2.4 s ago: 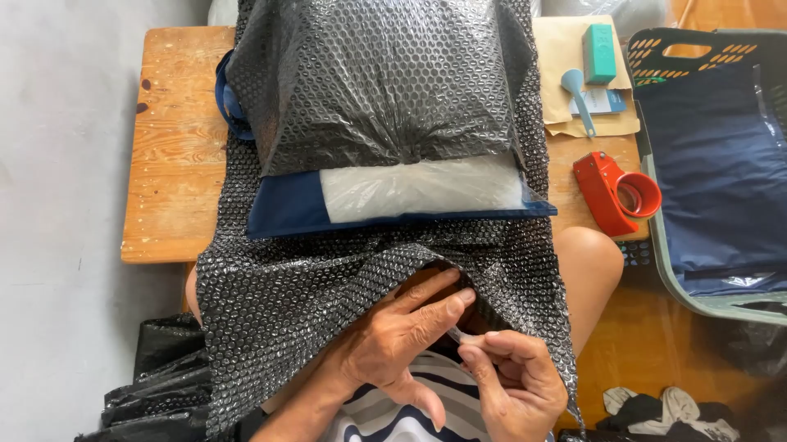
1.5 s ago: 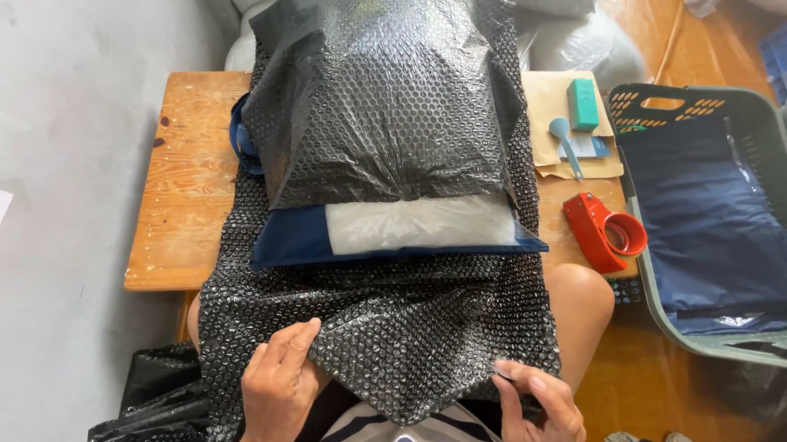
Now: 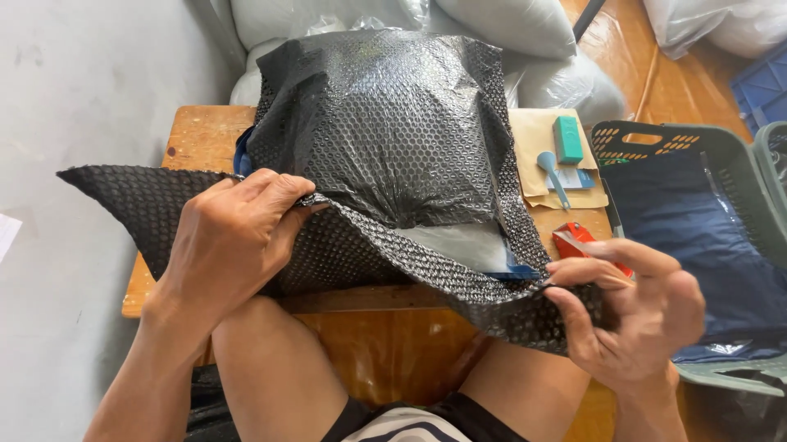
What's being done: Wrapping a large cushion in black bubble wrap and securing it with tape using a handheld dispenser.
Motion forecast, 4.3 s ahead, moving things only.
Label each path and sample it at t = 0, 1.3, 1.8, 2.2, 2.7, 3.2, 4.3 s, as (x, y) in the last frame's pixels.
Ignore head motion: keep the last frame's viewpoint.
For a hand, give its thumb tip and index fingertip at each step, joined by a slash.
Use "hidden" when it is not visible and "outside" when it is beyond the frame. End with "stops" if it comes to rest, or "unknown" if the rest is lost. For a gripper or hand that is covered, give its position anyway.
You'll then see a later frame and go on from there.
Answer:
cushion in black bubble wrap: (375, 190) (383, 173) (397, 165) (396, 168) (405, 167) stops
left hand: (308, 199)/(308, 188) (274, 131)/(270, 128) (428, 151)/(414, 129) (421, 138)/(408, 127) (474, 156)/(464, 142) (481, 149)/(470, 139) (475, 148)/(468, 139)
right hand: (564, 287)/(693, 280) (495, 131)/(530, 77) (484, 137)/(532, 77) (479, 139)/(518, 88) (488, 138)/(528, 97) (523, 119)/(581, 89) (480, 143)/(533, 87)

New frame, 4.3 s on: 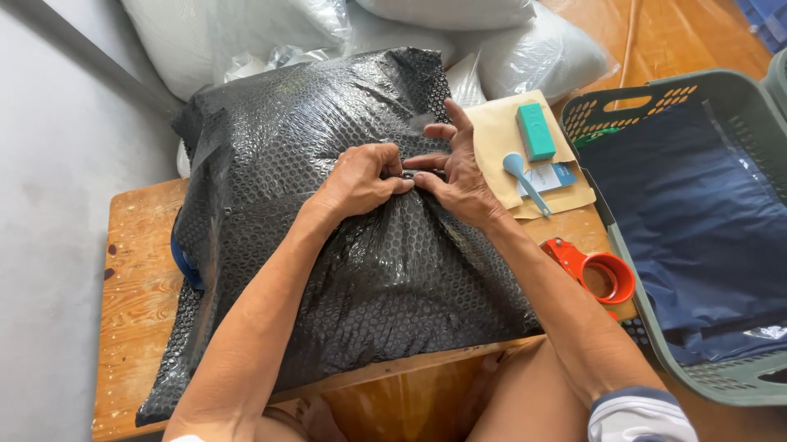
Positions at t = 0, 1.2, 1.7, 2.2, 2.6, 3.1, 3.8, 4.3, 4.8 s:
left hand: (410, 186)/(400, 177) (401, 179)/(392, 162) (402, 179)/(392, 161) (399, 180)/(395, 159) (409, 183)/(393, 153) (407, 183)/(389, 149) (403, 159)/(384, 139) (394, 182)/(381, 147) (397, 184)/(387, 136)
right hand: (416, 177)/(458, 101) (421, 169)/(437, 104) (409, 174)/(419, 103) (399, 177)/(413, 104) (408, 172)/(436, 101) (407, 178)/(419, 122) (407, 176)/(418, 136) (404, 180)/(417, 147) (406, 180)/(418, 149)

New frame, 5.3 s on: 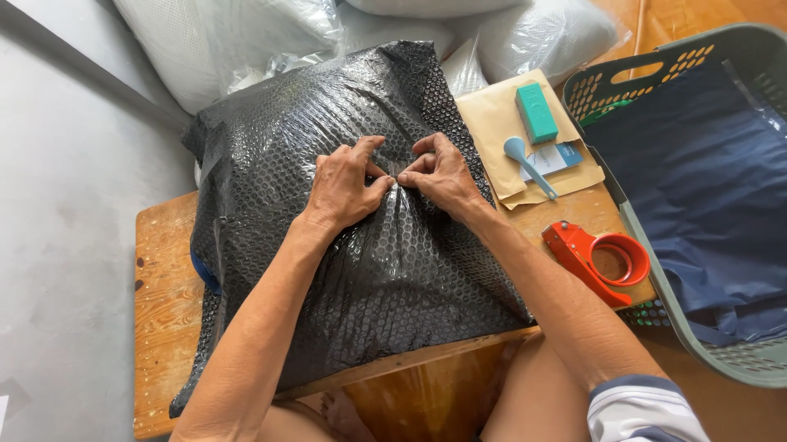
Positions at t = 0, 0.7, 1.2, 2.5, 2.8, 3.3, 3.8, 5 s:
cushion in black bubble wrap: (348, 217) (347, 216) (347, 215) (355, 220) (356, 222) (353, 222) (337, 226) (290, 249)
left hand: (389, 182)/(385, 139) (379, 172)/(367, 141) (377, 158)/(363, 141) (392, 174)/(360, 142) (391, 175)/(361, 143) (388, 165)/(362, 145) (339, 151)/(331, 141) (243, 231)/(241, 234)
right hand: (400, 179)/(413, 148) (397, 176)/(413, 158) (393, 147)/(406, 159) (448, 152)/(457, 149) (468, 134)/(467, 143) (452, 155)/(455, 157) (363, 205)/(371, 181) (283, 257)/(291, 201)

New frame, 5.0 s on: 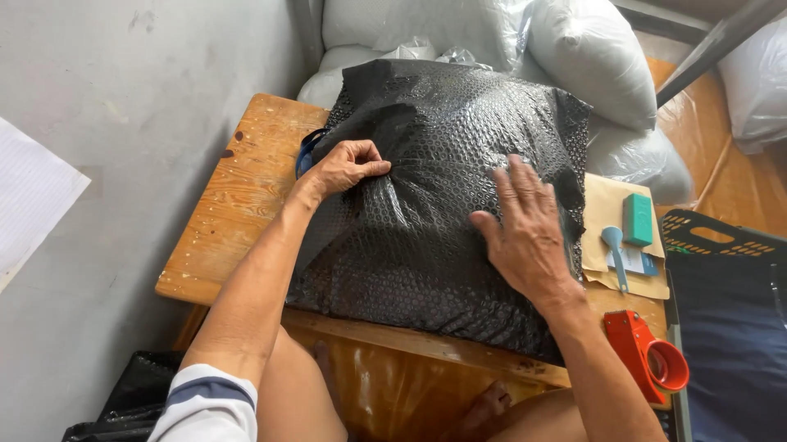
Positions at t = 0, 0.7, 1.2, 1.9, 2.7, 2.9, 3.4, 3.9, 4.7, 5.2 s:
cushion in black bubble wrap: (443, 206) (450, 210) (446, 217) (441, 213) (435, 220) (431, 223) (435, 222) (433, 220) (444, 217) (456, 222)
left hand: (393, 168)/(383, 168) (433, 188)/(418, 190) (356, 181)/(341, 190) (331, 185)/(326, 188) (335, 211)/(316, 202) (341, 186)/(323, 167) (410, 208)/(408, 195) (399, 195)/(393, 176) (425, 207)/(440, 181) (418, 205)/(429, 175)
right hand: (473, 210)/(494, 170) (444, 233)/(468, 181) (392, 243)/(406, 197) (378, 247)/(388, 202) (361, 252)/(388, 193) (363, 253)/(392, 193) (443, 204)/(436, 179) (426, 194)/(432, 179) (476, 196)/(491, 163) (574, 215)/(591, 184)

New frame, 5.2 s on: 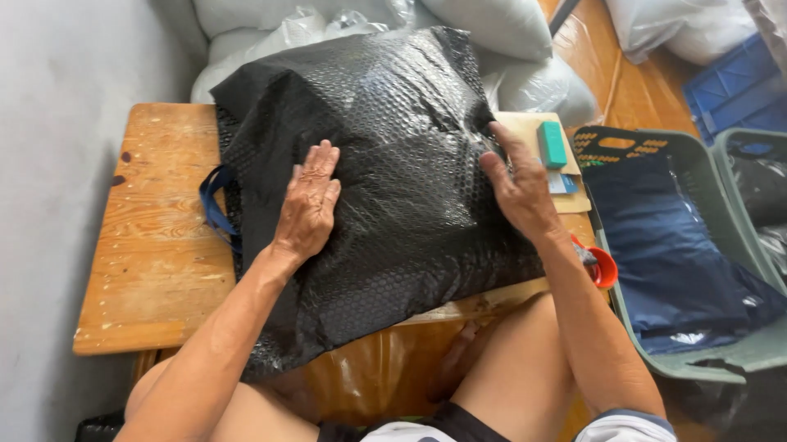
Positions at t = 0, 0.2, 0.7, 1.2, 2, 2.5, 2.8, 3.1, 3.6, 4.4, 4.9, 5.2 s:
red tape dispenser: (595, 265) (595, 265) (592, 258) (646, 326) (449, 366) (440, 371) (438, 372) (440, 379) (439, 387) stops
left hand: (335, 183)/(337, 150) (333, 183)/(328, 147) (325, 181)/(326, 151) (327, 180)/(330, 158) (391, 307)/(401, 265) (419, 317)/(405, 269) (419, 312)/(411, 263) (418, 315)/(414, 264) (420, 313)/(415, 264) (396, 327)/(414, 264) (440, 359)/(427, 276) (437, 358)/(441, 296)
right hand: (483, 153)/(492, 119) (575, 203)/(582, 202) (565, 274)/(588, 275) (660, 333)/(656, 304) (477, 386)/(459, 350) (460, 389)/(448, 361) (452, 390)/(441, 369) (450, 394)/(437, 371) (447, 399)/(433, 391) (443, 400)/(432, 398) (443, 391)/(427, 384) (442, 391)/(436, 398)

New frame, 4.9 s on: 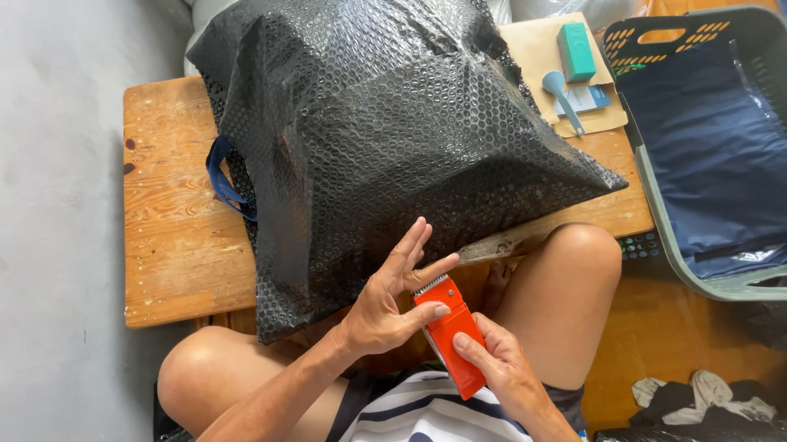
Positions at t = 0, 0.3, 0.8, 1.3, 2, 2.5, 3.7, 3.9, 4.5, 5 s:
red tape dispenser: (450, 331) (451, 333) (452, 334) (454, 332) (452, 333) (562, 294) (627, 201) stops
left hand: (444, 307)/(423, 223) (444, 305)/(439, 242) (418, 311)/(408, 209) (440, 341)/(416, 213) (446, 308)/(453, 258) (444, 326)/(403, 234) (349, 303)/(390, 195) (378, 348)/(444, 238) (398, 349)/(402, 219) (417, 356)/(405, 217)
right hand: (456, 337)/(442, 331) (457, 337)/(453, 344) (458, 346)/(449, 345) (460, 342)/(448, 340) (459, 334)/(462, 346) (573, 308)/(553, 300) (495, 239)/(488, 232) (450, 243)/(434, 229) (446, 252)/(450, 239) (451, 260)/(458, 245)

